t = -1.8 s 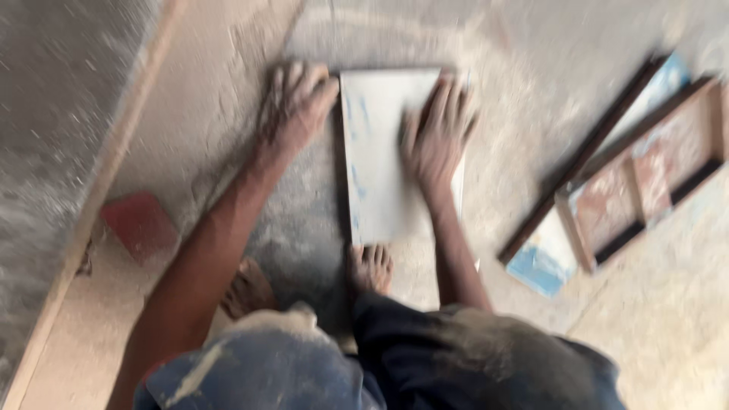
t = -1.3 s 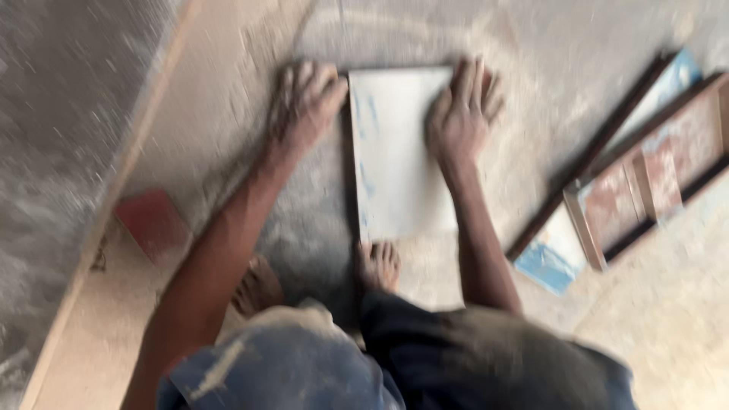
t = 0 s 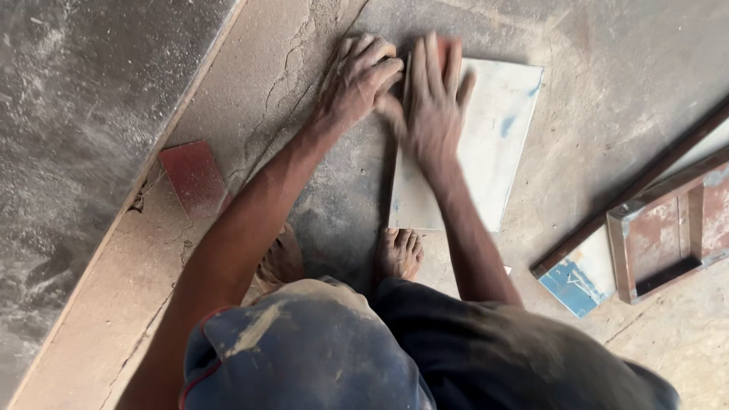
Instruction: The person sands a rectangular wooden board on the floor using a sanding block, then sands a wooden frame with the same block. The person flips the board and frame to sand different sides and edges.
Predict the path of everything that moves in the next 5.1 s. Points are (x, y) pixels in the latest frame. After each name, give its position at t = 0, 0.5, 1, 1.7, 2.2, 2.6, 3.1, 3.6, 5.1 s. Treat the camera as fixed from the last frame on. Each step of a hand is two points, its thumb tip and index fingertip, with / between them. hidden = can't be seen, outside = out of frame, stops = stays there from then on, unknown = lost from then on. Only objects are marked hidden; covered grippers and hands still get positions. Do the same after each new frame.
reddish sandpaper piece: (445, 57) (424, 145) (421, 172) (464, 29) stops
left hand: (410, 71)/(411, 56) (409, 70)/(408, 56) (406, 61)/(403, 48) (418, 84)/(413, 71) (426, 81)/(420, 71) (425, 79)/(417, 65) (425, 80)/(419, 63) (421, 82)/(415, 66) (422, 76)/(413, 60)
right hand: (377, 117)/(421, 59) (374, 177)/(406, 116) (378, 203)/(400, 147) (462, 37)/(463, 12) (468, 35)/(469, 13) (469, 35)/(473, 13) (467, 36)/(469, 14) (467, 35)/(470, 13) (465, 33)/(465, 10)

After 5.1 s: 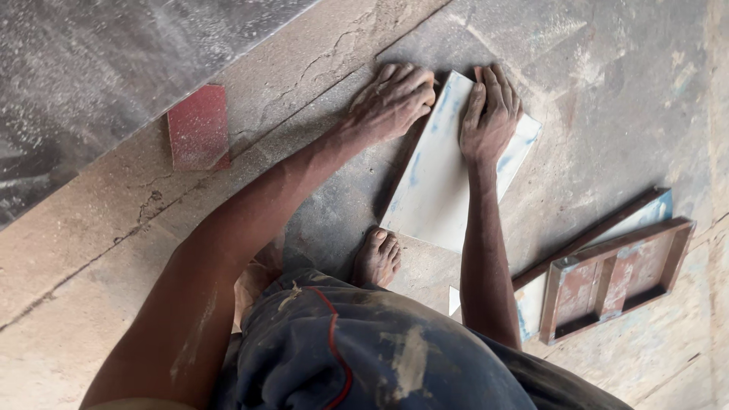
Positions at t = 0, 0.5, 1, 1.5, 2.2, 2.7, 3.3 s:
reddish sandpaper piece: (482, 79) (407, 176) (386, 196) (421, 202) (417, 204) (419, 201) (460, 106)
left hand: (431, 106)/(430, 89) (425, 79)/(432, 81) (418, 89)/(421, 87) stops
right hand: (482, 82)/(482, 64) (388, 207)/(387, 169) (383, 196)/(395, 158) (360, 221)/(400, 177) (360, 200)/(400, 173) (361, 208)/(400, 180) (413, 131)/(439, 98)

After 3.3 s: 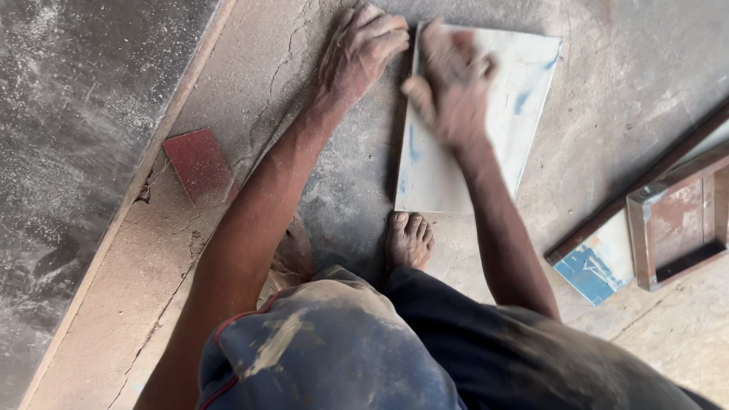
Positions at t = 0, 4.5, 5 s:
reddish sandpaper piece: (458, 48) hidden (477, 155)
left hand: (408, 43)/(408, 38) (419, 86)/(420, 28) (426, 87)/(432, 30)
right hand: (411, 96)/(435, 46) (493, 171)/(527, 146) (481, 135)/(510, 94)

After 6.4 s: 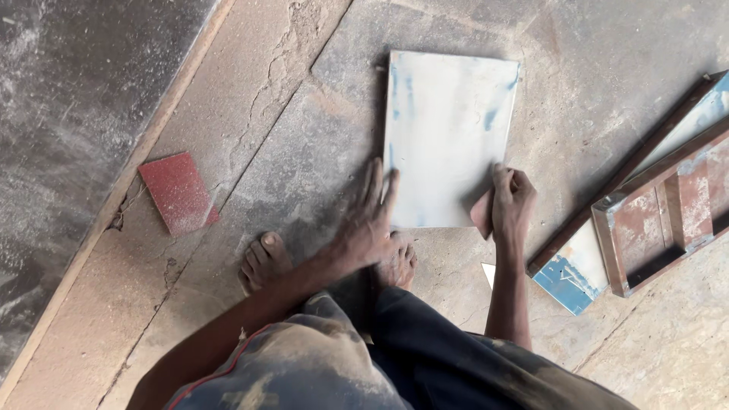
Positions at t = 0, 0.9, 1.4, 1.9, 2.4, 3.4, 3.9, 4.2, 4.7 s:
white rectangular panel with brown rim: (448, 139) (487, 48) (422, 10) outside (469, 26) (476, 32) (485, 39) (487, 44) (489, 44)
reddish sandpaper piece: (484, 212) (471, 178) (432, 171) (421, 162) (550, 3) (405, 84) (554, 42) (436, 82) (507, 54)
left hand: (411, 228)/(390, 160) (408, 113)/(421, 67) (368, 60)/outside (375, 62)/outside (365, 101)/(383, 32) (363, 127)/(388, 49) (368, 126)/(394, 53) (370, 137)/(392, 60) (368, 120)/(393, 56)
right hand: (497, 168)/(496, 174) (485, 168)/(478, 161) (437, 194)/(435, 168) (436, 193)/(422, 146) (548, 59)/outside (445, 95)/(450, 43) (511, 74)/(538, 14) (459, 93)/(470, 47) (482, 87)/(484, 33)

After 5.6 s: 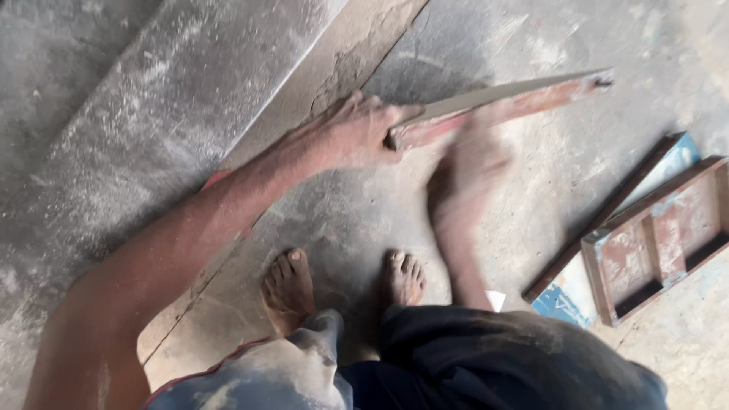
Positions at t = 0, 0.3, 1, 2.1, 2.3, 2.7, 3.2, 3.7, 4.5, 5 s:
white rectangular panel with brown rim: (499, 105) (498, 107) (492, 110) (495, 105) (496, 111) (499, 115) (502, 113) (500, 115) (499, 117) (491, 126)
reddish sandpaper piece: (447, 129) (540, 106) (476, 139) (539, 118) (433, 152) (404, 174) (471, 156) (548, 116) (484, 134) hidden
left hand: (390, 149)/(410, 107) (392, 156)/(414, 107) (389, 160)/(416, 108) (387, 155)/(408, 109) (383, 156)/(408, 111) (384, 160)/(405, 115) (386, 161)/(414, 114) (386, 158)/(413, 111) (391, 160)/(416, 113) (405, 180)/(434, 121)
right hand: (451, 149)/(458, 117) (520, 124)/(526, 91) (525, 123)/(539, 89) (527, 128)/(538, 89) (463, 155)/(474, 127) (461, 156)/(460, 128) (472, 160)/(481, 125) (522, 140)/(536, 110) (483, 147)/(485, 134) (486, 145)/(526, 136)

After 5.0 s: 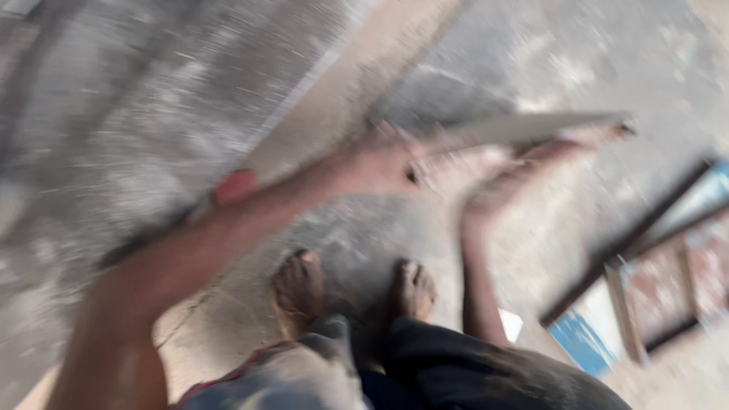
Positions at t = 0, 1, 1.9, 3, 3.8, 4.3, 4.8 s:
white rectangular panel with brown rim: (513, 142) (483, 152) (438, 136) (427, 169) (433, 161) (441, 167) (444, 162)
left hand: (422, 192)/(453, 135) (655, 112)/(662, 91) (548, 69)/(535, 57) (465, 99)/(478, 109) (464, 145)/(478, 123) (476, 167)/(484, 143) (434, 149)/(466, 132)
right hand: (507, 162)/(549, 155) (543, 127)/(592, 109) (489, 129)/(534, 87) (453, 160)/(462, 141) (452, 241)/(461, 238) (450, 246)/(458, 240) (441, 240)/(448, 240)

